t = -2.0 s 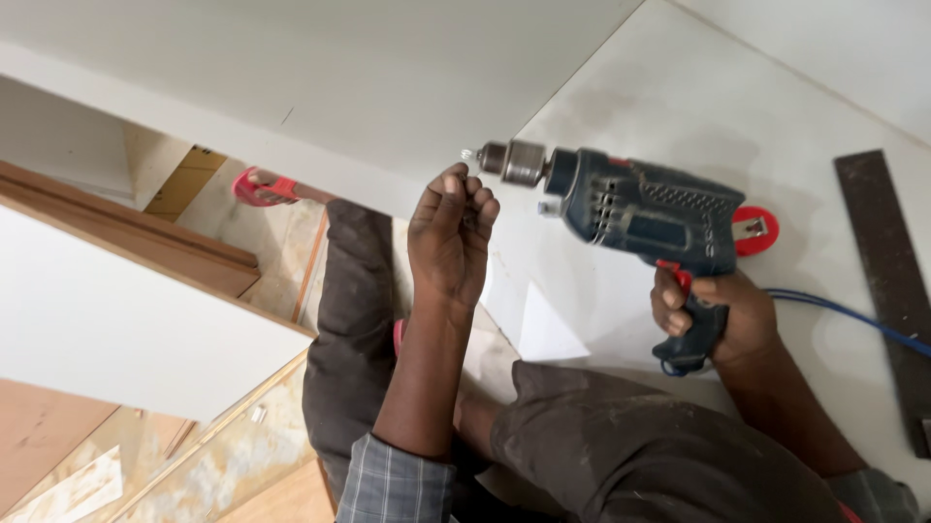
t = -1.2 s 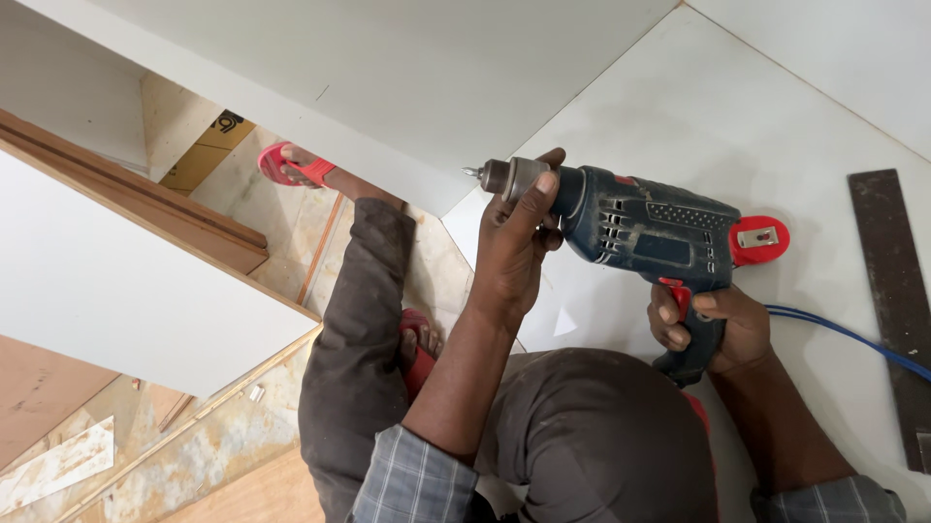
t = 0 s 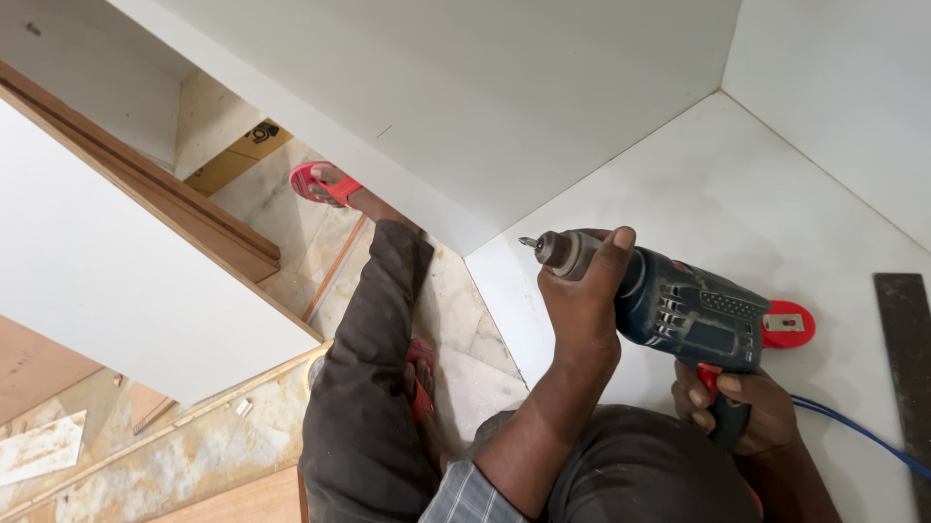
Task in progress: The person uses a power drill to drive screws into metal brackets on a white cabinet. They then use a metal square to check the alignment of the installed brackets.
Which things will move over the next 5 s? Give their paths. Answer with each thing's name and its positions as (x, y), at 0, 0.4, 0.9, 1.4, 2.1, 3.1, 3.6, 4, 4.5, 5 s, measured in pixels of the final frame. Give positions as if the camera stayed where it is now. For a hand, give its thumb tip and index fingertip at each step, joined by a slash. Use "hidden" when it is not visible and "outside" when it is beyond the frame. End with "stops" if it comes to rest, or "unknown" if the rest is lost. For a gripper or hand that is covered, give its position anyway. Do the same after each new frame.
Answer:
left hand: (624, 235)/(618, 241) (620, 231)/(617, 239) (618, 237)/(616, 244) (609, 244)/(613, 251) (603, 247)/(609, 259) (604, 250)/(611, 256) (602, 250)/(609, 255) (605, 248)/(608, 264) (601, 246)/(605, 263) (606, 249)/(607, 272)
right hand: (729, 370)/(690, 352) (721, 372)/(687, 350) (721, 378)/(685, 357) (719, 386)/(693, 371) (714, 387)/(692, 373) (719, 387)/(694, 369) stops

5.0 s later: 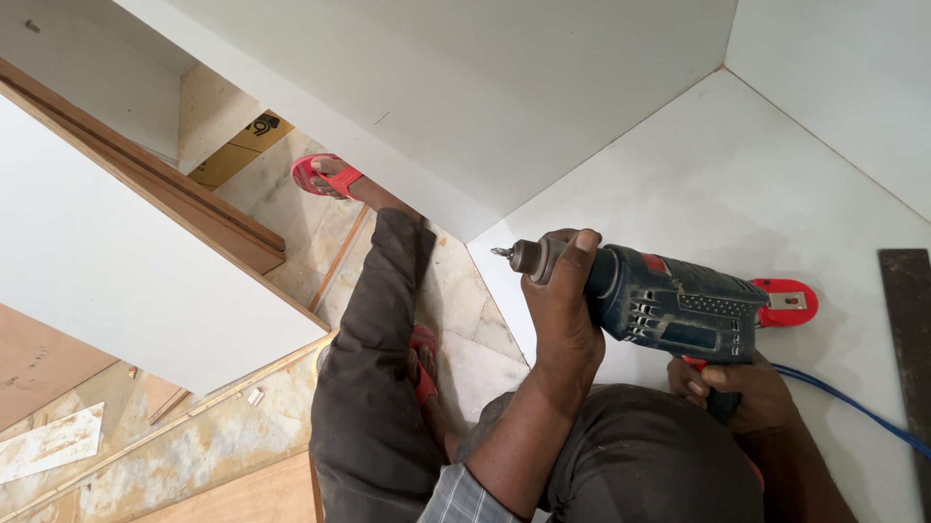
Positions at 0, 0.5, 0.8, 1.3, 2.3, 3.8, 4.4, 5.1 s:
dark blue corded power drill: (666, 307) (671, 306) (663, 306) (665, 307) (672, 314) (668, 306) (709, 283) (697, 294)
left hand: (585, 238)/(588, 261) (583, 239)/(593, 241) (571, 237)/(583, 239) (572, 231)/(585, 233) (565, 241)/(582, 243) (572, 225)/(580, 228) (531, 242)/(555, 214) (541, 256)/(549, 234)
right hand: (710, 370)/(686, 349) (714, 371)/(686, 352) (711, 372)/(683, 350) (703, 375)/(682, 359) (707, 377)/(689, 357) (712, 378)/(684, 356) (749, 372)/(712, 335) (739, 374)/(707, 343)

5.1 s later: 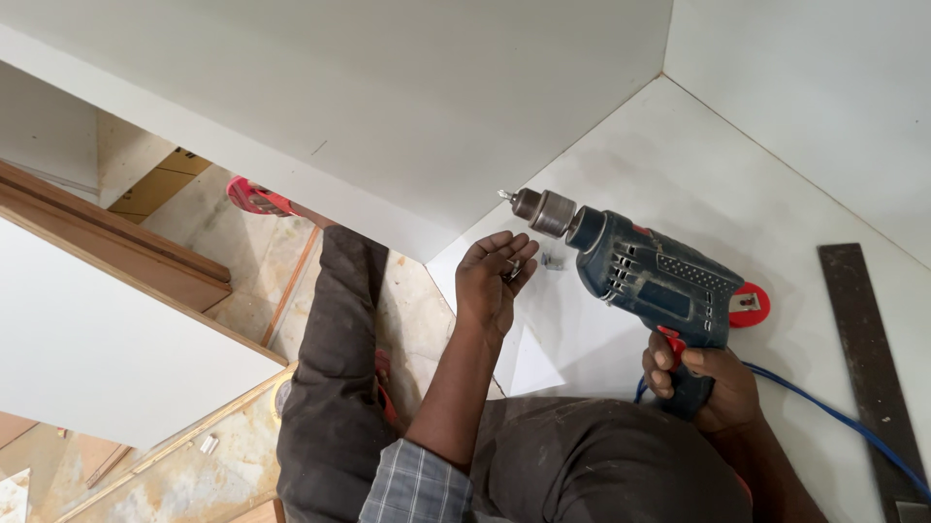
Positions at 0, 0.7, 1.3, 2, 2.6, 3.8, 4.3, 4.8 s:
dark blue corded power drill: (649, 279) (643, 271) (647, 272) (642, 284) (644, 286) (640, 275) (657, 288) (682, 296)
small metal bracket: (512, 269) (498, 263) (487, 249) (473, 230) (469, 227) (515, 188) (536, 163) (532, 133)
small metal screw: hidden hidden hidden hidden (489, 199) hidden (558, 121) (577, 132)
left hand: (503, 255)/(509, 233) (488, 242)/(498, 225) (514, 244)/(510, 244) (476, 195)/(489, 188) (484, 192)/(496, 195) (505, 144)/(520, 139) (529, 121)/(562, 116) (525, 137)/(531, 114)
right hand: (691, 350)/(661, 325) (683, 343)/(658, 318) (683, 341)/(658, 315) (680, 352)/(652, 323) (677, 354)/(652, 320) (671, 346)/(638, 311) (680, 367)/(639, 315) (694, 380)/(659, 320)

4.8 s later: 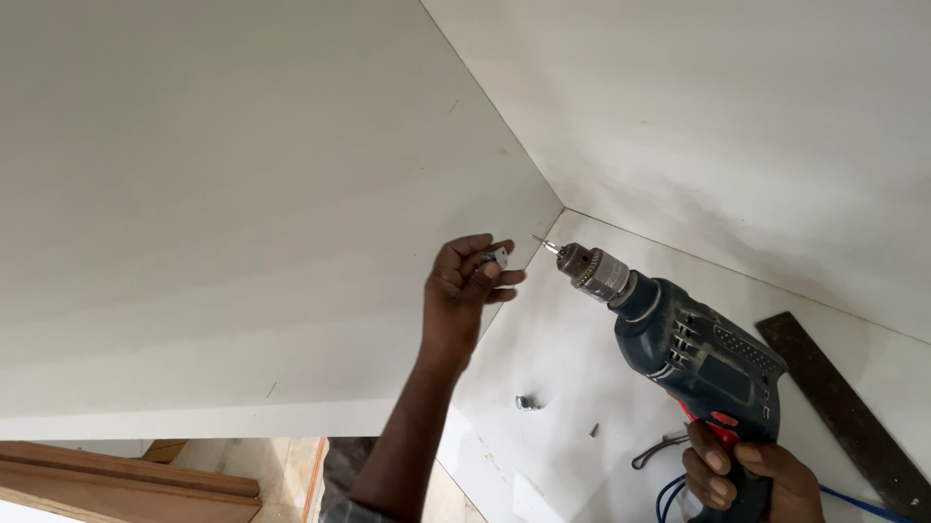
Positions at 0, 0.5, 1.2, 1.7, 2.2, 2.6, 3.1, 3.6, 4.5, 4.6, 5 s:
dark blue corded power drill: (695, 357) (696, 371) (684, 363) (682, 368) (677, 373) (670, 372) (667, 372) (663, 369) (663, 371) (664, 372) (671, 362)
small metal bracket: (495, 260) (461, 237) (431, 159) (438, 143) (433, 135) (432, 132) (433, 129) (430, 125) (431, 122) (431, 121) (430, 115)
small metal screw: (538, 240) (533, 248) (517, 244) (510, 253) (497, 261) (493, 260) (492, 254) (489, 251) (489, 253) (488, 253) (488, 245)
left hand: (489, 266)/(489, 245) (473, 239)/(472, 227) (419, 169)/(428, 164) (421, 172)/(433, 140) (411, 170)/(429, 133) (409, 171)/(428, 132) (410, 167)/(431, 130) (408, 164)/(429, 127) (407, 160)/(429, 123) (406, 160)/(428, 122) (407, 153)/(427, 115)
right hand: (743, 445)/(688, 387) (742, 459)/(690, 407) (727, 450)/(685, 392) (726, 457)/(681, 400) (727, 457)/(681, 395) (715, 456)/(672, 402) (711, 454)/(672, 397) (708, 452)/(668, 395) (703, 454)/(668, 400) (702, 454)/(666, 400) (711, 450)/(674, 405)

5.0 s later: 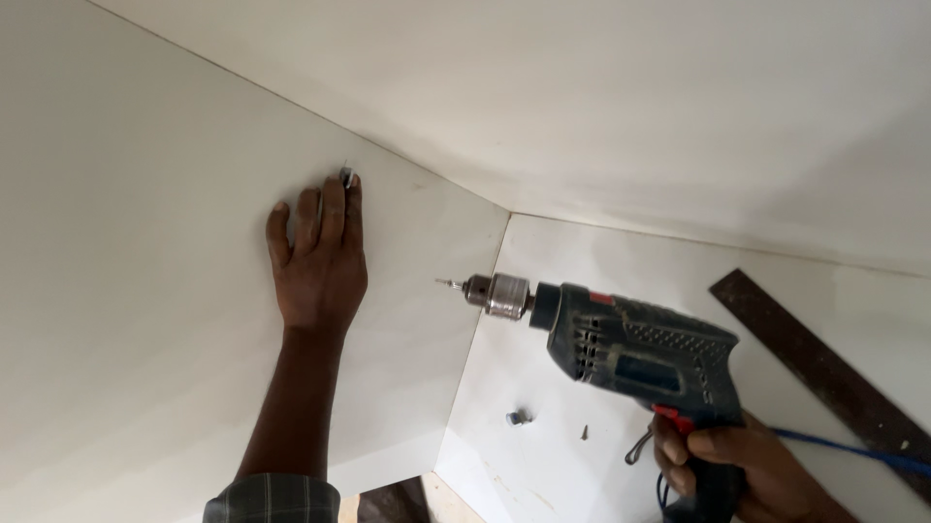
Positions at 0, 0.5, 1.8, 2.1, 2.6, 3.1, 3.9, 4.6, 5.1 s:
dark blue corded power drill: (640, 354) (674, 314) (592, 269) (552, 261) (531, 250) (522, 252) (512, 256) stops
small metal screw: (441, 280) (467, 229) (389, 185) (370, 189) (374, 175) (357, 176) stops
left hand: (336, 216)/(345, 177) (340, 206)/(344, 181) (347, 192)/(346, 198) stops
right hand: (693, 436)/(655, 396) (717, 404)/(675, 359) (628, 361)/(608, 328) (583, 348)/(570, 320) (565, 334)/(555, 300) (563, 342)/(549, 303) (551, 342)/(538, 309) stops

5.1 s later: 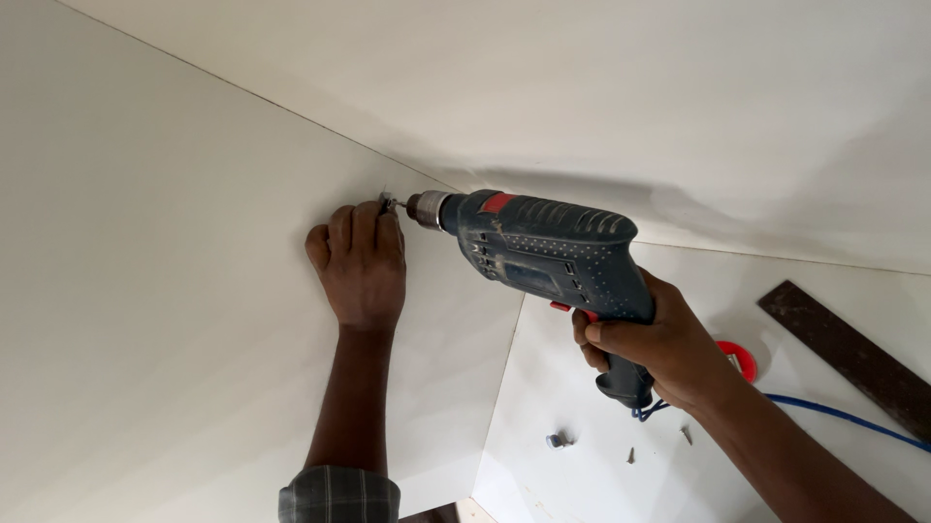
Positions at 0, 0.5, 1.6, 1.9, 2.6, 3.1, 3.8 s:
dark blue corded power drill: (547, 256) (547, 243) (539, 241) (539, 241) (541, 238) (540, 234) (566, 209)
small metal bracket: (387, 202) (387, 199) (391, 200) (390, 199) (390, 196) (390, 191) (387, 174)
left hand: (385, 210)/(385, 224) (386, 210)/(386, 219) (388, 212)/(390, 217) (386, 212)/(388, 216) (388, 209)/(390, 215) (386, 206)/(388, 211) (371, 199)/(370, 178)
right hand: (593, 339)/(577, 308) (590, 322)/(579, 304) (585, 316)/(562, 297) (584, 320)/(561, 297) (588, 320)/(569, 297) (584, 315)/(565, 290) (629, 311)/(609, 271)

